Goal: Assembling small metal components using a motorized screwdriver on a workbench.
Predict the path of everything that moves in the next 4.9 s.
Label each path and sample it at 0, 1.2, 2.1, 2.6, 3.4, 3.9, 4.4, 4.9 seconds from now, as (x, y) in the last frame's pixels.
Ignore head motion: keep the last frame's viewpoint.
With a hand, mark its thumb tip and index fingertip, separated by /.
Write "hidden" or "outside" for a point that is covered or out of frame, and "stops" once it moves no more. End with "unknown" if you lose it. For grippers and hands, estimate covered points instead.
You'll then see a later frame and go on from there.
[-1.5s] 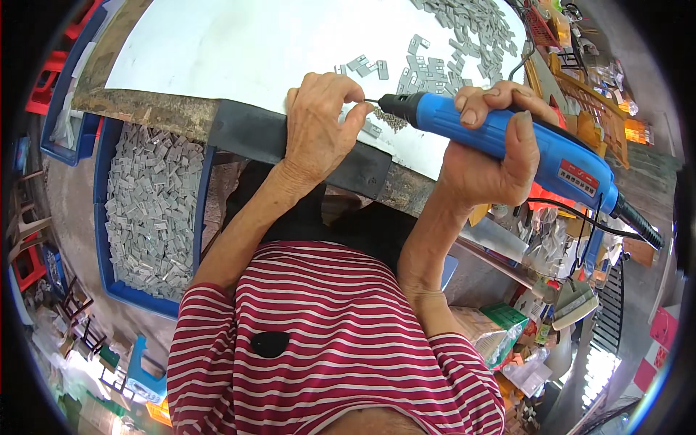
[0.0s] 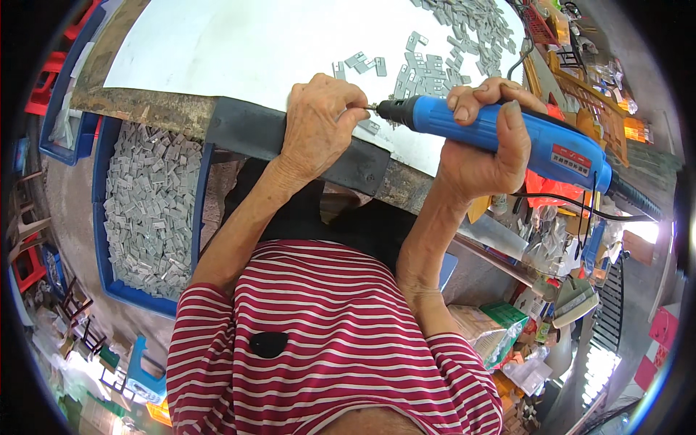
blue electric screwdriver: (509, 135) (518, 146) (479, 60) (460, 49) (451, 42) (441, 35) (459, 97) (483, 116)
small grey metal plate: (338, 70) (334, 75) (348, 94) (349, 96) (350, 96) (350, 97) (349, 97) (345, 103)
left hand: (363, 115)/(361, 109) (331, 82)/(325, 68) (341, 99)/(345, 87) (343, 96)/(345, 88) (341, 95)/(339, 90) (340, 98)/(339, 90) (344, 99)/(339, 92) (349, 104)/(342, 95)
right hand: (507, 111)/(518, 84) (509, 123)/(521, 99) (425, 24)/(438, 16) (401, 22)/(416, 11) (383, 35)/(390, 13) (364, 43)/(373, 13) (394, 91)/(407, 46) (437, 111)/(450, 64)

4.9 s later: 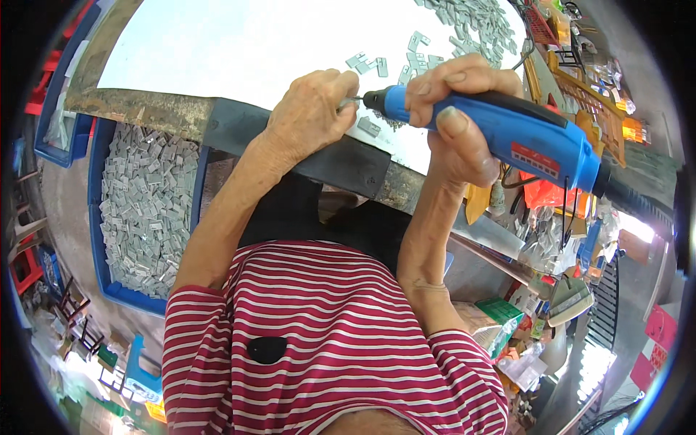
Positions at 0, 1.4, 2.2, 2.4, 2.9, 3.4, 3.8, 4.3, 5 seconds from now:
blue electric screwdriver: (492, 128) (505, 138) (516, 145) (517, 145) (521, 148) stops
left hand: (349, 105)/(342, 95) (130, 201)/(129, 193) (373, 112)/(379, 95) (372, 109)/(374, 95) (372, 109)/(370, 101) (374, 101)/(372, 99) stops
right hand: (445, 121)/(460, 73) (478, 113)/(487, 85) (518, 128)/(528, 101) (522, 135)/(531, 101) (530, 135)/(538, 109) (541, 142)/(552, 114) (544, 147)/(551, 116) (538, 143)/(549, 113) (533, 143)/(545, 115)

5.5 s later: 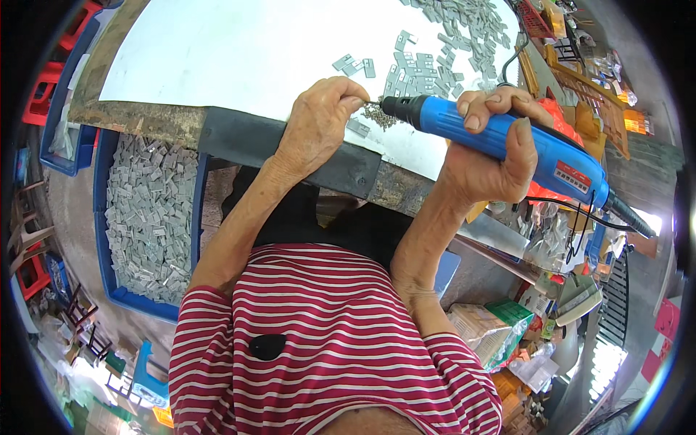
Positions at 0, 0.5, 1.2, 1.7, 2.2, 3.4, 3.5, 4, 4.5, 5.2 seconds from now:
right hand: (520, 132)/(529, 101) (519, 131)/(528, 102) (517, 136)/(531, 105) (526, 142)/(537, 111) (522, 139)/(531, 110) (512, 126)/(521, 101) (512, 126)/(520, 98) (516, 133)/(516, 104) (518, 137)/(518, 108) (512, 129)/(513, 101)

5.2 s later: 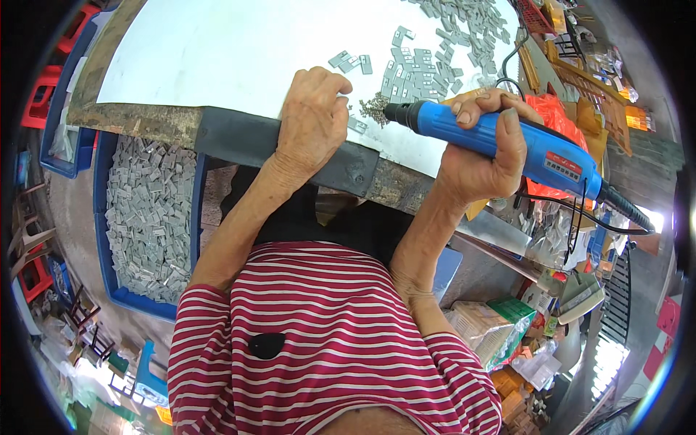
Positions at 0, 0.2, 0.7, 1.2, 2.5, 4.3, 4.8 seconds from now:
blue electric screwdriver: (507, 140) (506, 138) (509, 140) (508, 146) (499, 136) (496, 121) (487, 109)
small grey slotted metal plate: (365, 64) (365, 64) (365, 64) (366, 71) (343, 101) (352, 108) (354, 107)
left hand: (335, 100)/(344, 90) (336, 102)/(345, 94) (346, 68)/(357, 54) (352, 71)/(369, 60) (337, 105)/(339, 89) (341, 109)/(346, 101) (346, 114)/(346, 105)
right hand: (511, 124)/(512, 95) (507, 120)/(508, 92) (504, 118)/(516, 96) (501, 120)/(512, 102) (497, 116)/(500, 85) (486, 91)/(494, 69) (474, 77)/(481, 58)

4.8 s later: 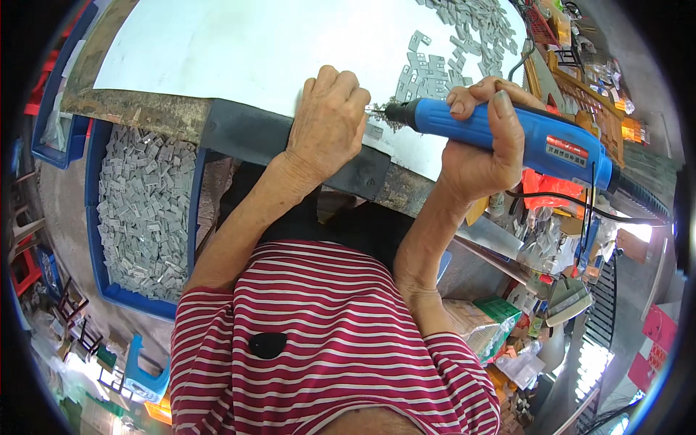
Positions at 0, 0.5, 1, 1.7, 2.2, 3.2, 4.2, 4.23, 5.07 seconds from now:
blue electric screwdriver: (509, 132) (516, 140) (524, 162) (525, 170) (520, 167) (522, 155) (498, 110) (497, 110) (488, 107)
left hand: (359, 115)/(360, 107) (361, 117)/(359, 110) (360, 119)/(350, 109) (344, 98)/(342, 94) (362, 114)/(354, 103) (351, 117)/(353, 108) unknown
right hand: (502, 100)/(509, 82) (510, 111)/(517, 90) (519, 133)/(528, 114) (522, 142)/(531, 126) (516, 139)/(526, 121) (512, 122)/(522, 102) (454, 66)/(475, 54) (455, 66)/(475, 54) (442, 69)/(452, 51)

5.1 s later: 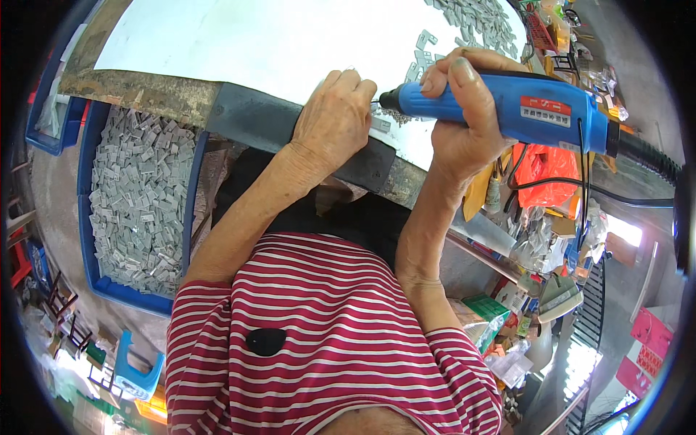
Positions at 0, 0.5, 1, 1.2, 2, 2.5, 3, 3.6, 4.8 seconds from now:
blue electric screwdriver: (500, 105) (496, 96) (496, 95) (496, 95) (486, 56) (511, 84) (491, 79) (521, 158) (506, 129)
small grey slotted metal plate: hidden hidden hidden hidden (368, 105) (370, 105) (376, 108) (384, 113) hidden
left hand: (363, 104)/(364, 100) (361, 105)/(361, 101) (364, 105)/(363, 101) (361, 105)/(359, 101) (357, 104)/(354, 101) (357, 104)/(357, 100) (360, 104)/(361, 98) (372, 117)/(371, 111) (128, 164)/(127, 154)
right hand: (461, 67)/(469, 51) (438, 68)/(451, 49) (425, 66)/(440, 57) (424, 67)/(437, 57) (412, 33)/(438, 24) (448, 69)/(472, 62) (414, 64)/(425, 48) (490, 148)/(506, 106) (482, 105)/(493, 79)

